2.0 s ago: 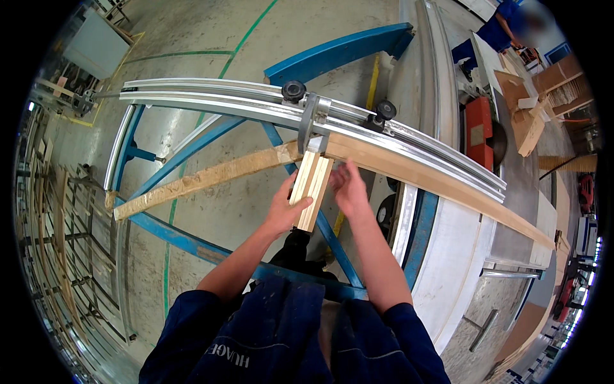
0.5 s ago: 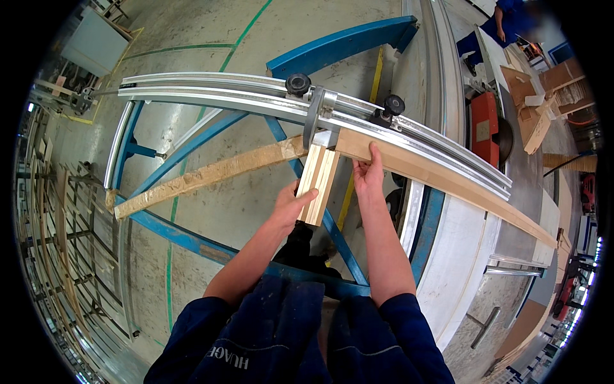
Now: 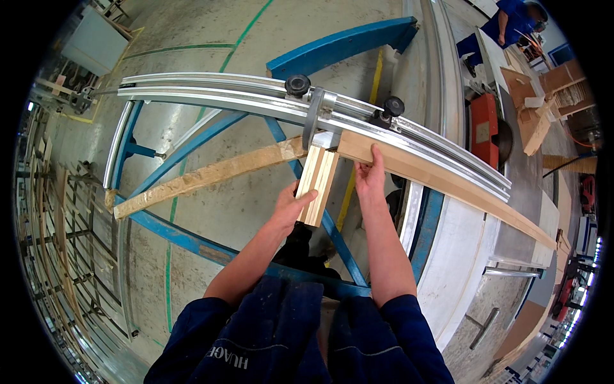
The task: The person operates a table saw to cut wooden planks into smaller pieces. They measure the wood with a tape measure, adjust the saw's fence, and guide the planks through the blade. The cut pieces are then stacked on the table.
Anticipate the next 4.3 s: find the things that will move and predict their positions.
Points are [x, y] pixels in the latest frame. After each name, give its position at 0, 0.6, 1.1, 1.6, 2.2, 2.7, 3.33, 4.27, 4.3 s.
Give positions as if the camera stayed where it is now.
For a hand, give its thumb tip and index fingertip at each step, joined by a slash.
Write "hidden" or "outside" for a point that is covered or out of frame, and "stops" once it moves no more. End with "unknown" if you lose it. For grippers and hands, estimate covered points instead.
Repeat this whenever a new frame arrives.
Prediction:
short layered wooden block: [317, 185] [314, 184] [383, 224] [432, 279] [431, 288] stops
pair of long wooden planks: [455, 185] [458, 186] [465, 191] [465, 191] [476, 197] [478, 199] [478, 195] [472, 188] [473, 189]
sliding saw table with aluminium fence: [427, 223] [427, 223] [427, 223] [427, 223] [414, 226] [418, 226] [415, 228] [420, 226] [420, 226]
left hand: [317, 191]/[315, 183] [315, 190]/[312, 183] [366, 248]/[370, 227] [414, 237]/[425, 212] [436, 188]/[451, 171] [436, 191]/[450, 175] [457, 196]/[463, 179] [461, 193]/[467, 179] [461, 193]/[467, 179]
right hand: [375, 146]/[372, 147] [363, 157]/[356, 157] [366, 233]/[386, 222] [418, 286]/[443, 277] [463, 228]/[480, 221] [468, 181]/[476, 174] [497, 205]/[504, 197] [511, 211]/[510, 204] [511, 210]/[510, 203]

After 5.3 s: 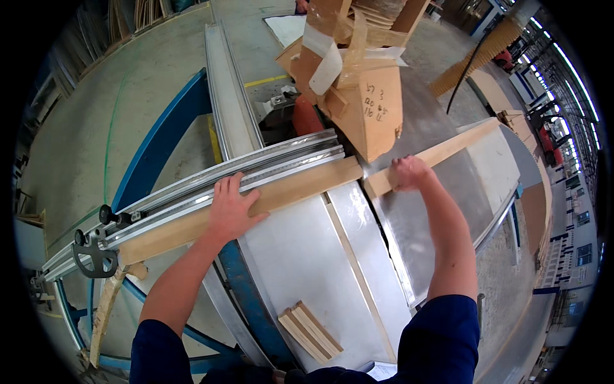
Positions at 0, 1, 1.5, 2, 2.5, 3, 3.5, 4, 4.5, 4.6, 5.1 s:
short layered wooden block: [310, 332] [310, 332] [310, 332] [310, 332] [307, 327] [303, 321] [248, 307] [156, 318] [148, 323] [150, 329] [139, 289]
pair of long wooden planks: [248, 204] [225, 215] [156, 213] [401, 195] [257, 269] [241, 220] [250, 208] stops
pair of shorter wooden planks: [436, 156] [456, 223] [454, 213] stops
left hand: [265, 214]/[257, 196] [197, 232]/[192, 237] [83, 239]/[90, 215] [204, 350]/[159, 315] [162, 333]/[154, 317] [168, 262]/[154, 240] [201, 322]/[185, 287] [180, 338]/[165, 313] [141, 321]/[159, 311] [135, 322]/[157, 320] [147, 305]/[155, 295]
right hand: [399, 188]/[399, 168] [419, 269]/[412, 248] [248, 269]/[255, 220] [330, 316]/[370, 243] [268, 247]/[279, 245] [294, 328]/[318, 303] [251, 327]/[271, 301] [163, 322]/[170, 301] [158, 327]/[148, 314] [162, 328]/[147, 321] [171, 278]/[178, 257]

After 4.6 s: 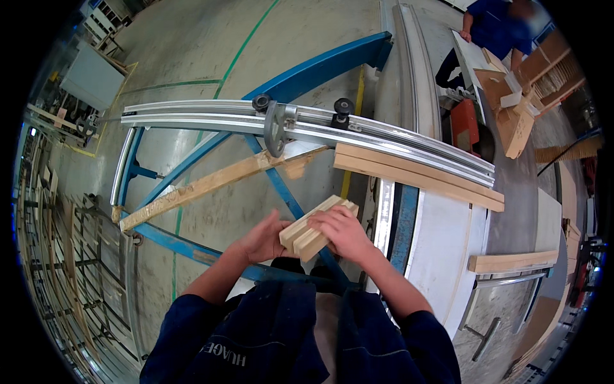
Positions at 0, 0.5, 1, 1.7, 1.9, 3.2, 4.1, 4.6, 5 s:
short layered wooden block: [315, 228] [297, 184] [293, 168] [294, 169] [295, 171] [289, 168] [280, 170] [279, 172] [285, 174]
pair of long wooden planks: [425, 175] [425, 175] [410, 172] [397, 167] [396, 168] [400, 176] [404, 174] [416, 174] [415, 173]
left hand: [287, 215]/[307, 223] [296, 203]/[300, 197] [294, 183]/[296, 184] [299, 178]/[298, 182] [298, 179]/[298, 184] [293, 170]/[291, 172] [281, 163]/[280, 167] [279, 161]/[281, 165] [284, 162]/[288, 165]
right hand: [323, 233]/[314, 220] [342, 191]/[353, 177] [371, 159]/[366, 157] [361, 156]/[355, 156] [372, 159]/[363, 157] [435, 162]/[440, 156] [424, 158]/[430, 153] stops

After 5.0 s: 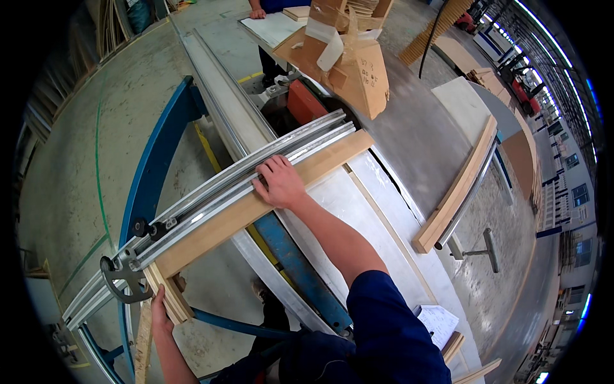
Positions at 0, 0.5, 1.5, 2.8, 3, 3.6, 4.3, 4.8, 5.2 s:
short layered wooden block: [170, 293] [171, 292] [169, 282] [193, 325] [220, 322] [277, 329] [285, 290] [295, 274] [297, 282]
pair of long wooden planks: [267, 202] [263, 202] [267, 198] [280, 236] [301, 284] [405, 296] [402, 266] [404, 270] [402, 272]
sliding saw table with aluminium fence: [288, 254] [289, 255] [306, 243] [277, 248] stops
left hand: [162, 284]/[171, 279] [162, 284]/[172, 280] [189, 296]/[167, 299] [206, 338]/[184, 324] [235, 340]/[213, 320] [282, 347]/[270, 324] [299, 308]/[275, 291] [308, 300]/[280, 275] [311, 309]/[284, 282]
right hand: [256, 181]/[260, 170] [258, 180]/[262, 169] [270, 172]/[274, 163] [259, 273]/[250, 262] [276, 337]/[268, 329] [417, 326]/[419, 312] [402, 281]/[396, 264] [395, 294]/[404, 269] [396, 297]/[394, 281]

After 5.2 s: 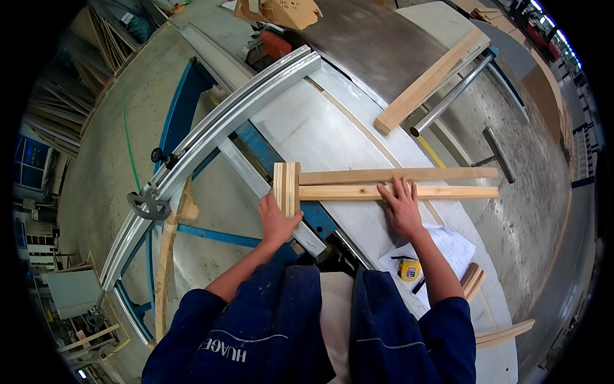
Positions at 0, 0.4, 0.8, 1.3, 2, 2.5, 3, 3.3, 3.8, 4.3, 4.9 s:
yellow tape measure: [410, 270] [410, 270] [406, 271] [373, 259] [265, 229] [287, 222] [267, 211] [266, 208] [258, 207] [259, 211] [250, 203]
left hand: [301, 214]/[273, 188] [296, 210]/[268, 185] [331, 219]/[328, 198] [360, 270]/[389, 244] [243, 213]/[242, 214] [297, 209]/[294, 212] [285, 202]/[280, 205] [284, 199]/[273, 196] [272, 198]/[273, 199] [271, 199]/[272, 199] [266, 197]/[268, 200]
right hand: [388, 204]/[381, 185] [400, 199]/[400, 178] [400, 277]/[411, 260] [367, 264]/[370, 250] [472, 246]/[468, 245] [428, 194]/[423, 194] [435, 195]/[429, 198] [440, 197]/[438, 200] [447, 199]/[444, 201] [447, 201]/[441, 199] [422, 201]/[418, 200]

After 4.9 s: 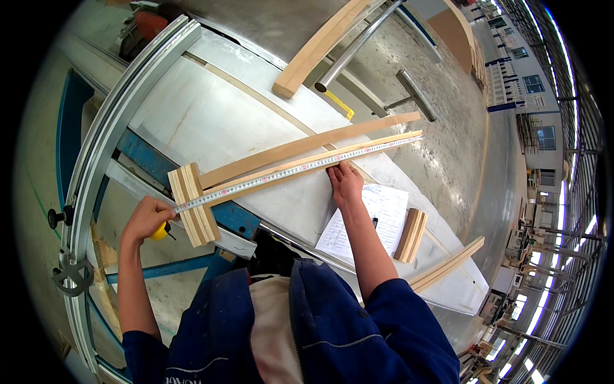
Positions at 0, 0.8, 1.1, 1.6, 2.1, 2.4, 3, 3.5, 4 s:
yellow tape measure: [160, 230] [159, 232] [161, 232] [162, 233] [162, 234] [163, 233] [163, 232] [168, 234] [173, 232]

